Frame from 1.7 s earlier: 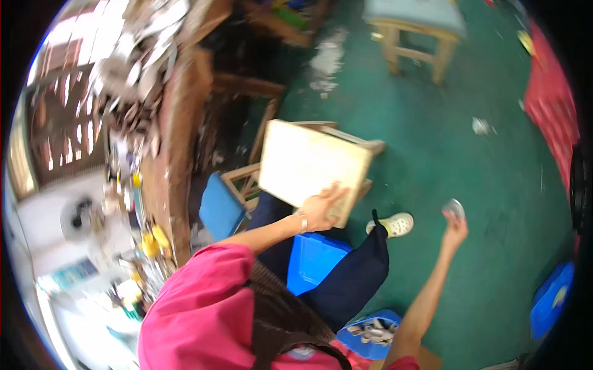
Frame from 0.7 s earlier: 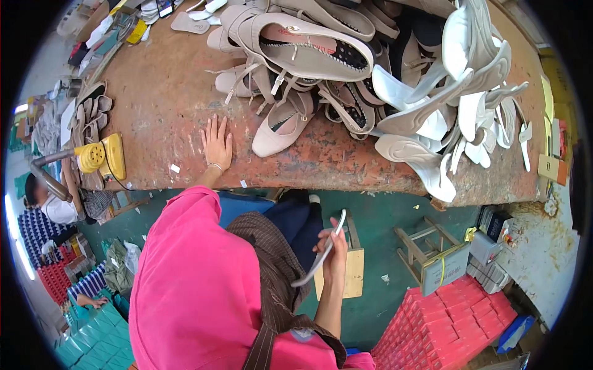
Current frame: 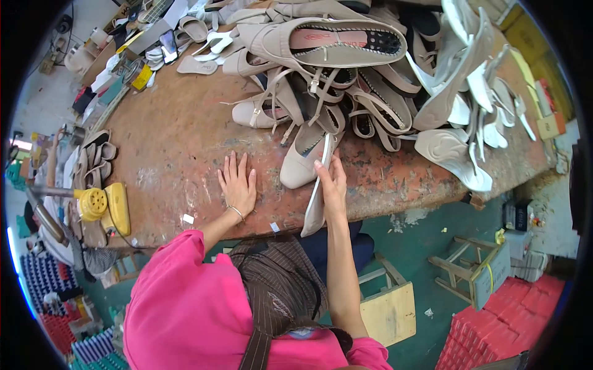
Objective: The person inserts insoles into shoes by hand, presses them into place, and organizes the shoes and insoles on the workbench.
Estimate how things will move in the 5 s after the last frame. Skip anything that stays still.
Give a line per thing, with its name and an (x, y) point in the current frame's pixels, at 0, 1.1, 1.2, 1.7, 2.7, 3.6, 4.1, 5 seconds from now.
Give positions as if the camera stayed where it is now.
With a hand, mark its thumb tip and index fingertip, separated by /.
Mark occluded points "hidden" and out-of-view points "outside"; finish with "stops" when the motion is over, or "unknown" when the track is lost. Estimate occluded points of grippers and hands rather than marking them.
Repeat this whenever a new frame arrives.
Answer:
white insole: (319, 187) (337, 180) (331, 143) (258, 167) (271, 272) (250, 238) (260, 229) (225, 202)
beige strap shoe: (309, 150) (255, 120) (233, 112) (210, 115) stops
beige strap shoe: (324, 43) (324, 43) (324, 43) (290, 81) (256, 209) (265, 217) (259, 210) (242, 209)
left hand: (253, 173)/(243, 154) (252, 135)/(258, 116) (227, 123)/(234, 106) (236, 160)/(250, 148) (240, 230)/(226, 207) (242, 235)/(239, 212) (237, 228)/(245, 199) (212, 225)/(203, 208)
right hand: (315, 163)/(317, 154) (402, 180)/(393, 161) (421, 144)/(422, 123) (327, 140)/(358, 124) (316, 242)/(312, 222) (299, 216)/(287, 207) (310, 204)/(291, 204) (225, 218)/(220, 211)

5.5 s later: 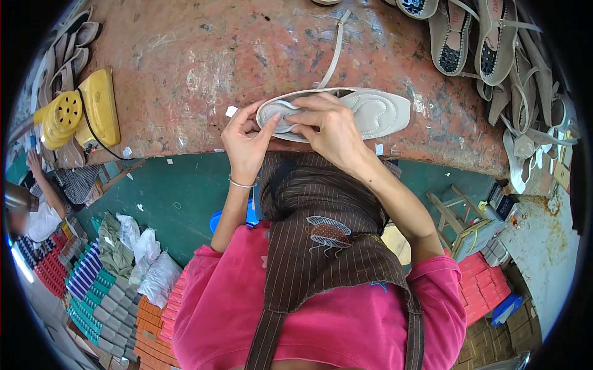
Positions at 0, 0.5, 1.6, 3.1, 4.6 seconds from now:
white insole: (334, 115) (335, 114) (350, 110) (221, 70) (221, 70)
beige strap shoe: (326, 115) (329, 116) (354, 88) (228, 52) (228, 52)
beige strap shoe: (496, 42) (496, 42) (496, 42) (496, 42) (344, 124)
white insole: hidden hidden (525, 165) (518, 166) (352, 125)
left hand: (275, 115)/(266, 102) (266, 101)/(266, 106) (350, 177)/(359, 149) (368, 68)/(352, 35) (295, 126)/(278, 108)
right hand: (300, 130)/(292, 118) (316, 143)/(296, 126) (344, 107)/(351, 78) (505, 154)/(508, 144) (324, 138)/(316, 125)

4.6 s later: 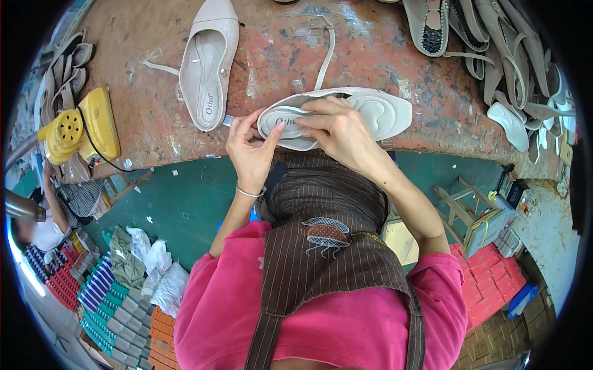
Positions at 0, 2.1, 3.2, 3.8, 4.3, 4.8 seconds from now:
white insole: (205, 81) (205, 81) (154, 93) (160, 96) stops
beige strap shoe: (208, 63) (208, 63) (156, 79) (162, 78) stops
beige strap shoe: (326, 118) (344, 81) (181, 72) (191, 75) stops
white insole: (334, 118) (341, 95) (175, 84) (186, 83) stops
beige strap shoe: (426, 23) (426, 23) (426, 23) (414, 6) (343, 118) (326, 119)
white insole: (509, 126) (509, 126) (509, 121) (494, 150) (474, 161) (427, 133)
left hand: (282, 126)/(264, 110) (345, 159)/(347, 138) (181, 124)/(168, 126) (416, 33)/(402, 23) (280, 135)/(279, 113) (262, 117)/(252, 99)
right hand: (310, 136)/(300, 123) (335, 74)/(340, 67) (480, 121)/(495, 108) (476, 141)/(481, 131) (477, 139)/(462, 119) (419, 151)/(417, 131)

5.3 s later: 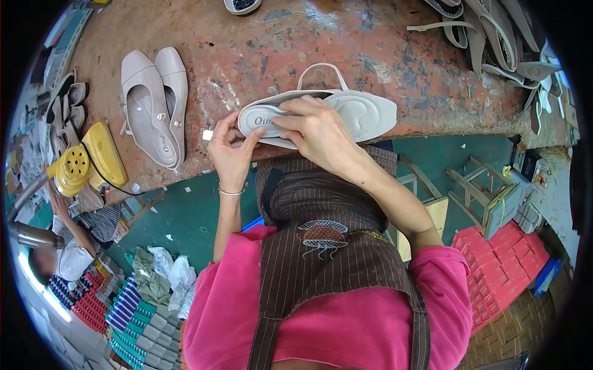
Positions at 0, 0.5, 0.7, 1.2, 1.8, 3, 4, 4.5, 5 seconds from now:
beige strap shoe: (313, 117) (314, 122) (312, 117) (332, 91) (325, 81) (90, 78) (134, 111) stops
white insole: (317, 117) (317, 123) (315, 117) (336, 133) (326, 96) (94, 94) (137, 124) stops
beige strap shoe: outside outside outside outside outside outside outside outside (291, 91)
white insole: hidden hidden hidden hidden hidden (548, 89) (461, 126) (433, 156) (370, 151)
left hand: (261, 129)/(243, 111) (246, 110)/(247, 113) (245, 111)/(245, 117) (343, 175)/(340, 150) (343, 165)/(340, 142) (145, 110)/(140, 104) outside outside (299, 112)/(318, 101)
right hand: (288, 135)/(281, 122) (295, 144)/(283, 130) (316, 138)/(307, 124) (332, 153)/(329, 130) (324, 96)/(325, 66) (550, 85)/(551, 83) (484, 129)/(456, 88) (458, 149)/(432, 119) (388, 165)/(353, 105)

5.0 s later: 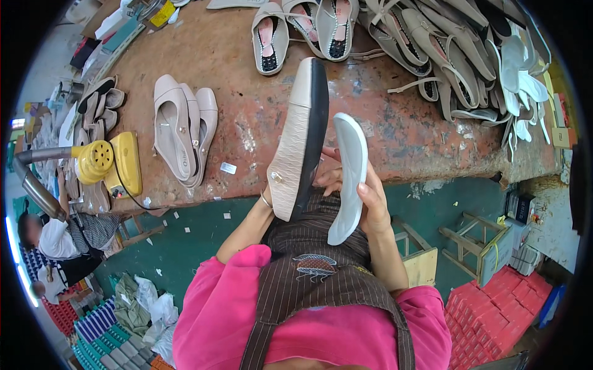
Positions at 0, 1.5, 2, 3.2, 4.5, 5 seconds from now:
beige strap shoe: (298, 139) (356, 176) (362, 173) (318, 153) (334, 151) (346, 150)
white insole: (350, 179) (361, 180) (362, 185) (324, 154) (337, 155) (343, 169)
left hand: (303, 157)/(318, 151) (304, 194)/(310, 181) (307, 188)/(322, 179) (279, 170)/(268, 156) (303, 183)/(297, 188) (336, 216)/(342, 193)
right hand: (362, 184)/(341, 149) (388, 167)/(355, 150) (389, 162)/(358, 151) (307, 171)/(298, 162) (358, 129)/(355, 117) (336, 182)/(338, 158)

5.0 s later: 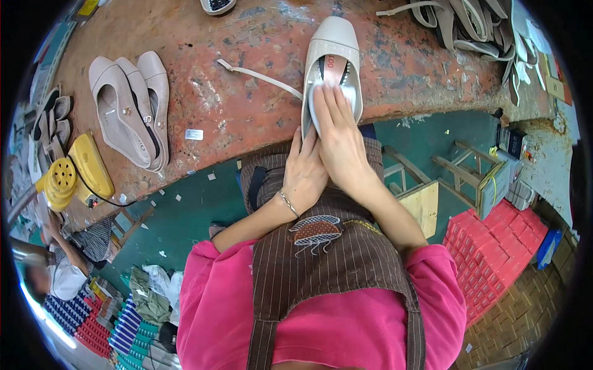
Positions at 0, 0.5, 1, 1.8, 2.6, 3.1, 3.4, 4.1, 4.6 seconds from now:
beige strap shoe: (332, 83) (331, 87) (331, 84) (330, 77) (309, 103) outside hidden hidden hidden
white insole: (332, 106) (331, 99) (331, 98) (331, 93) (293, 109) (172, 2) hidden hidden hidden
white insole: hidden hidden hidden hidden hidden hidden hidden (530, 39) (504, 112)
left hand: (330, 161)/(333, 134) (329, 158)/(330, 134) (330, 153)/(331, 129) (330, 154)/(332, 125) (253, 104)/(253, 99) (126, 28)/(130, 19) unknown
right hand: (325, 123)/(323, 93) (319, 97)/(326, 59) (327, 93)/(334, 63) (319, 78)/(321, 78) (300, 131)/(262, 107) (434, 66)/(429, 42) (493, 85)/(495, 71) (513, 48)/(514, 46) (481, 123)/(480, 101)

